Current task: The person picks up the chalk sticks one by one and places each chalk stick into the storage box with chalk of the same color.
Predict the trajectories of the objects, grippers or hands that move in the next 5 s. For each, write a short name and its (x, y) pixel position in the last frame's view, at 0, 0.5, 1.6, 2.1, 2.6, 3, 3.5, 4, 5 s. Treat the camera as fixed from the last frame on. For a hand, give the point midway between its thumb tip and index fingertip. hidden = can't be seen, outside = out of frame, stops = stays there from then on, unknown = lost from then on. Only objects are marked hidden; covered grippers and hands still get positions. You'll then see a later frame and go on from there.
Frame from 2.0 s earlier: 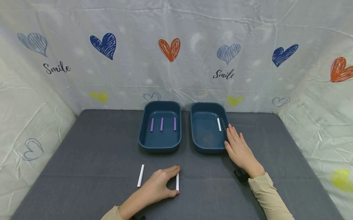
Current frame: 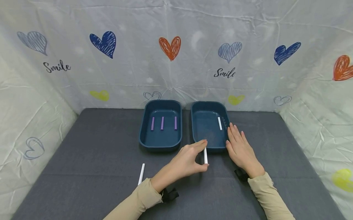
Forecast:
white chalk stick: (206, 155) (211, 140) (211, 111) (212, 112) (212, 118) (209, 124) stops
left hand: (198, 151) (201, 137) (202, 110) (202, 111) (203, 117) (200, 124) (198, 128) (201, 126) (203, 121)

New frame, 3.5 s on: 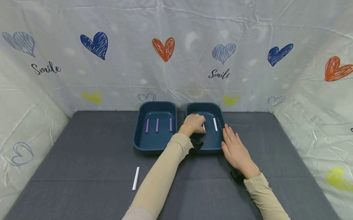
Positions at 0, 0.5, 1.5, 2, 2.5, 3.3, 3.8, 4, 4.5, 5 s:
left hand: (194, 129) (196, 127) (199, 122) (199, 115) (186, 118) (157, 137) (136, 156) (133, 164) (130, 178) (129, 177)

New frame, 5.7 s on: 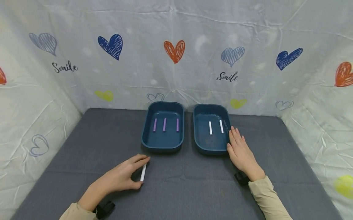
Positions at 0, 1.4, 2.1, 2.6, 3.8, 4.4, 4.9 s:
white chalk stick: (144, 170) (164, 161) (175, 142) (182, 129) (201, 119) hidden hidden
left hand: (138, 168) (158, 157) (167, 140) (173, 128) (193, 119) (191, 125) (188, 128)

